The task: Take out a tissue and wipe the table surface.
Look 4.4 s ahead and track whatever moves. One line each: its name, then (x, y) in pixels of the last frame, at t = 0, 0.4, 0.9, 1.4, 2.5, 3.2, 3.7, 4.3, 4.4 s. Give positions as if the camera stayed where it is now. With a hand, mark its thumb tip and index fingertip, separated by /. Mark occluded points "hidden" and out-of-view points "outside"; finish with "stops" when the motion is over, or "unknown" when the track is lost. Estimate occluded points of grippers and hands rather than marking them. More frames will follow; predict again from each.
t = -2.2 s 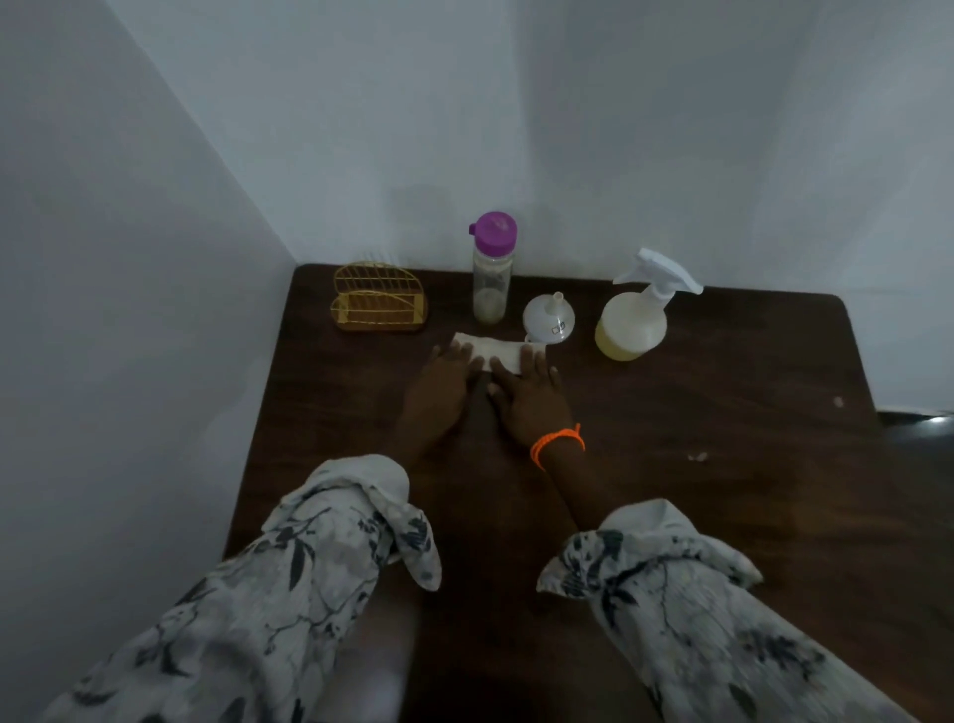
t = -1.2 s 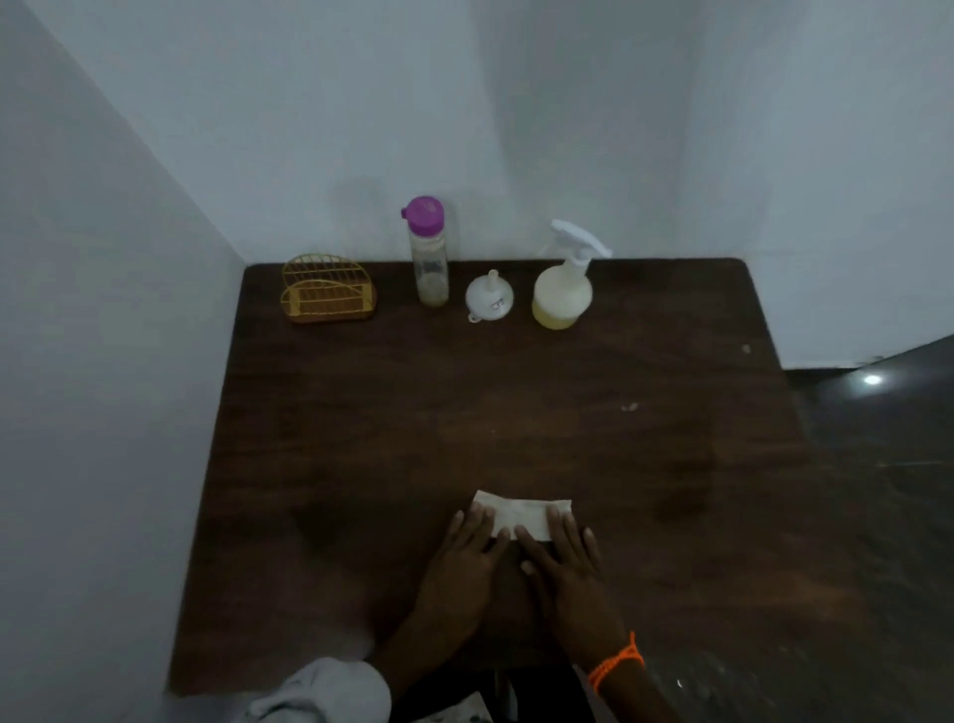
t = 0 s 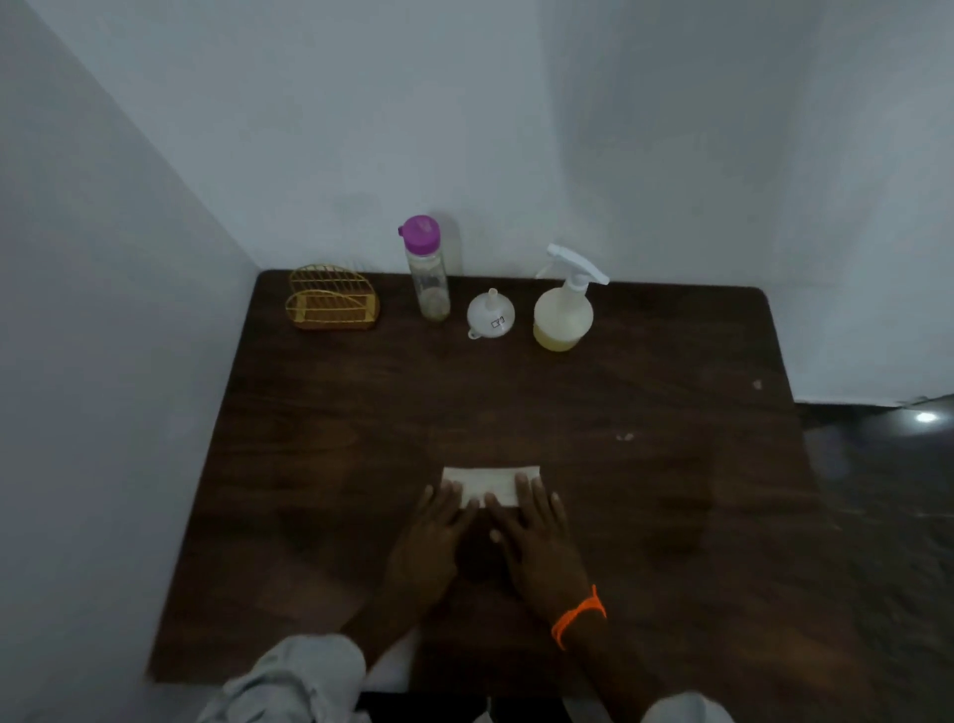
white paper tissue: (490, 484) (581, 526) (589, 395) (534, 387) (657, 441) (622, 368) (532, 468) (616, 557) (626, 548)
left hand: (450, 582)/(472, 522) (558, 593)/(556, 536) (566, 430)/(572, 396) (508, 423)/(517, 392) (624, 455)/(636, 432) (598, 397)/(606, 368) (502, 515)/(517, 468) (599, 612)/(589, 556) (610, 608)/(602, 548)
right hand: (499, 534)/(494, 494) (583, 579)/(578, 538) (594, 421)/(588, 398) (532, 425)/(532, 396) (655, 477)/(652, 450) (623, 398)/(623, 369) (533, 517)/(530, 480) (619, 604)/(611, 569) (629, 598)/(623, 560)

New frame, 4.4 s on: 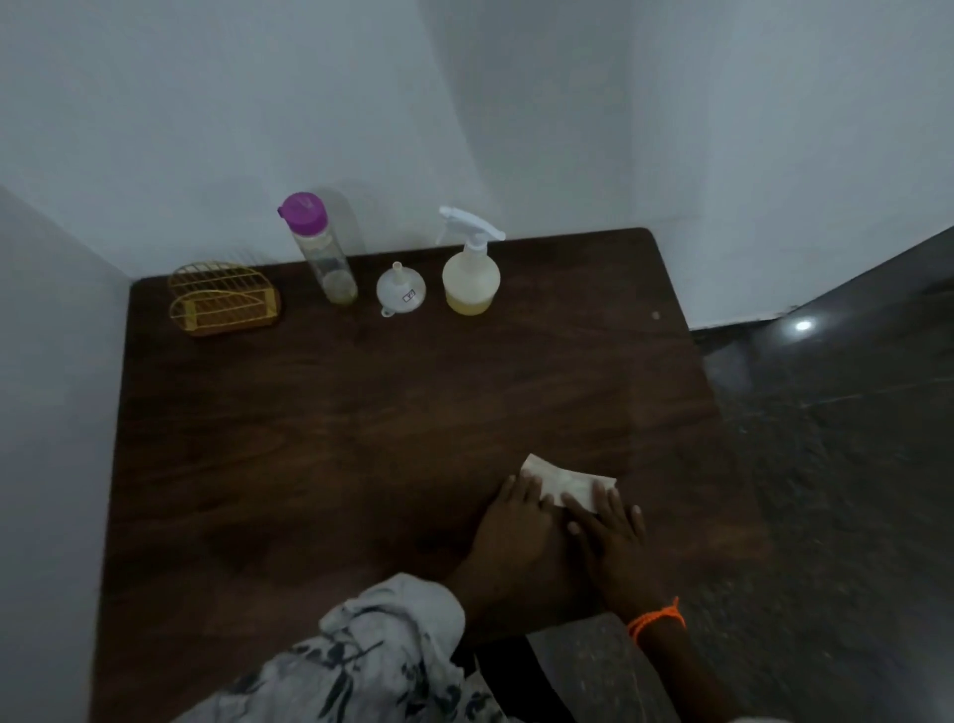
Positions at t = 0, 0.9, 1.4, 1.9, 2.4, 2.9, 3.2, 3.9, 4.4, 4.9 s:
white paper tissue: (568, 483) (347, 552) (363, 581) (353, 444) (240, 545) (403, 512) (406, 456) (422, 385) (374, 438) (377, 440)
left hand: (561, 540)/(548, 489) (337, 645)/(325, 615) (346, 676)/(341, 642) (327, 500)/(329, 481) (224, 611)/(233, 591) (388, 593)/(390, 564) (397, 511)/(390, 472) (396, 423)/(404, 397) (354, 491)/(354, 451) (367, 431)/(367, 426)
right hand: (576, 527)/(567, 495) (360, 634)/(352, 576) (403, 648)/(378, 601) (373, 501)/(368, 460) (273, 589)/(269, 550) (425, 561)/(423, 525) (420, 500)/(429, 472) (435, 423)/(445, 394) (414, 447)/(411, 426) (382, 445)/(373, 429)

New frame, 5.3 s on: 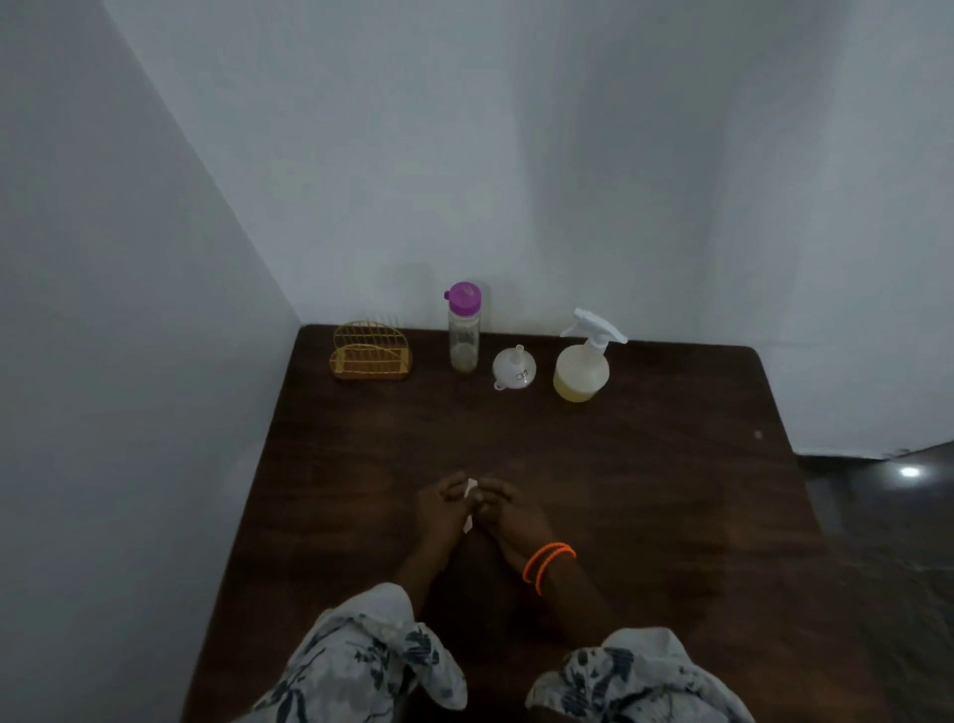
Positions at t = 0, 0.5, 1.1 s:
white paper tissue: (471, 495) (544, 451) (752, 447)
left hand: (482, 502)/(465, 484) (537, 451)/(534, 430) (731, 451)/(722, 435)
right hand: (479, 513)/(474, 490) (557, 458)/(553, 449) (763, 467)/(771, 449)

